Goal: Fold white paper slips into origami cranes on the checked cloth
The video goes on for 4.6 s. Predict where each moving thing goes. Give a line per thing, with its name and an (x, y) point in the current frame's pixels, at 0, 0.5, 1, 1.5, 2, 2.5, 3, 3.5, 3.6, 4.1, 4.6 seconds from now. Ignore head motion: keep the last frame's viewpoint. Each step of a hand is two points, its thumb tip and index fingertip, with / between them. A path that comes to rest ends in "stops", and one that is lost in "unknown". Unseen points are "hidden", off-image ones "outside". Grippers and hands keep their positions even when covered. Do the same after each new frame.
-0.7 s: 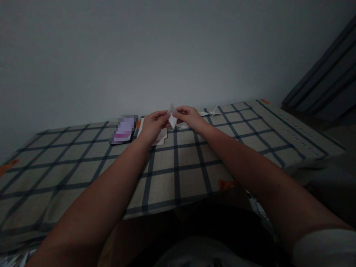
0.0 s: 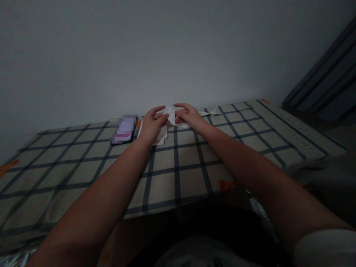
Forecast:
left hand: (170, 115)/(165, 108) (173, 118)/(170, 116) (174, 117)/(172, 122) (176, 119)/(173, 123) (176, 121)/(174, 123) (172, 116)/(170, 120) (171, 115)/(168, 118) (171, 115)/(168, 119) (171, 115)/(168, 119) (169, 114)/(168, 118) (165, 111)/(168, 117)
right hand: (174, 113)/(173, 110) (173, 113)/(176, 115) (175, 111)/(177, 114) (174, 113)/(176, 115) (174, 115)/(175, 110) (173, 120)/(171, 108) (172, 123)/(169, 111) (172, 127)/(168, 111) (171, 124)/(168, 111) (174, 118)/(170, 109) (172, 118)/(170, 117)

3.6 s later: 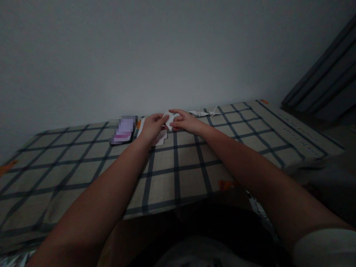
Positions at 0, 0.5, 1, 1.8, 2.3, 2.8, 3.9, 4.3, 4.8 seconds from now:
right hand: (171, 124)/(168, 112) (174, 118)/(170, 109) (171, 119)/(170, 117) (173, 116)/(176, 119) (171, 117)/(176, 122) (172, 119)/(176, 123) (173, 116)/(178, 121) (173, 116)/(177, 121) (173, 118)/(174, 114)

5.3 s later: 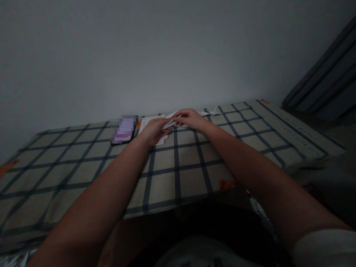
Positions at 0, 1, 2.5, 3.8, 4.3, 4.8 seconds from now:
left hand: (175, 119)/(173, 121) (174, 120)/(173, 120) (174, 119)/(170, 124) (176, 123)/(173, 125) (176, 124)/(175, 126) (177, 125)/(175, 128)

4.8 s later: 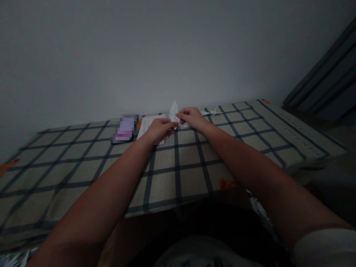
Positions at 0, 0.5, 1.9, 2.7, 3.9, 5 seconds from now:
left hand: (178, 125)/(176, 127) (176, 124)/(175, 125) (177, 123)/(177, 126) (176, 120)/(174, 119) (170, 113)/(167, 117) (175, 117)/(171, 118)
right hand: (176, 114)/(179, 119) (176, 114)/(179, 118) (176, 114)/(181, 118) (173, 123)/(179, 125) stops

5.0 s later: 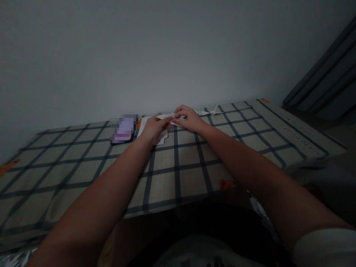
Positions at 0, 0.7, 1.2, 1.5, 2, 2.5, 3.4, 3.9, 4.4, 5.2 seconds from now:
left hand: (174, 117)/(171, 118) (174, 118)/(172, 115) (171, 118)/(169, 115) (171, 118)/(168, 112) (171, 117)/(168, 116) (172, 116)/(168, 114) (173, 117)/(167, 113) stops
right hand: (173, 120)/(174, 122) (174, 115)/(175, 117) (174, 115)/(175, 116) (173, 116)/(174, 117) (175, 114)/(176, 116) (174, 116)/(175, 117) (174, 116)/(178, 115) (175, 115)/(177, 113) stops

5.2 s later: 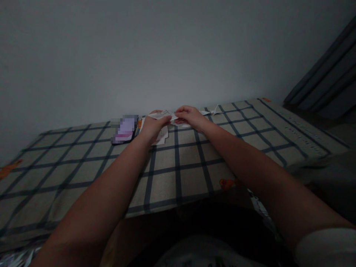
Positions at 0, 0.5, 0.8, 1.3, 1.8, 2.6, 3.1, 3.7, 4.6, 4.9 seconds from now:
white folded origami paper: (166, 114) (166, 114) (166, 114) (170, 116) (170, 116) (169, 118) (174, 118) (170, 118) stops
left hand: (172, 118)/(165, 114) (172, 118)/(167, 113) (171, 117)/(167, 112) (172, 116)/(169, 115) (165, 107)/(166, 113) (168, 116)/(168, 116) (174, 117)/(173, 118) (170, 115)/(171, 118) (171, 117)/(171, 117) (173, 118)/(172, 119)
right hand: (175, 116)/(175, 114) (175, 116)/(174, 112) (176, 116)/(175, 111) (174, 118)/(176, 120) (174, 115)/(177, 118) (174, 123)/(170, 117) (176, 114)/(176, 115) (175, 119)/(175, 105) (173, 124)/(173, 124) (173, 124)/(172, 122)

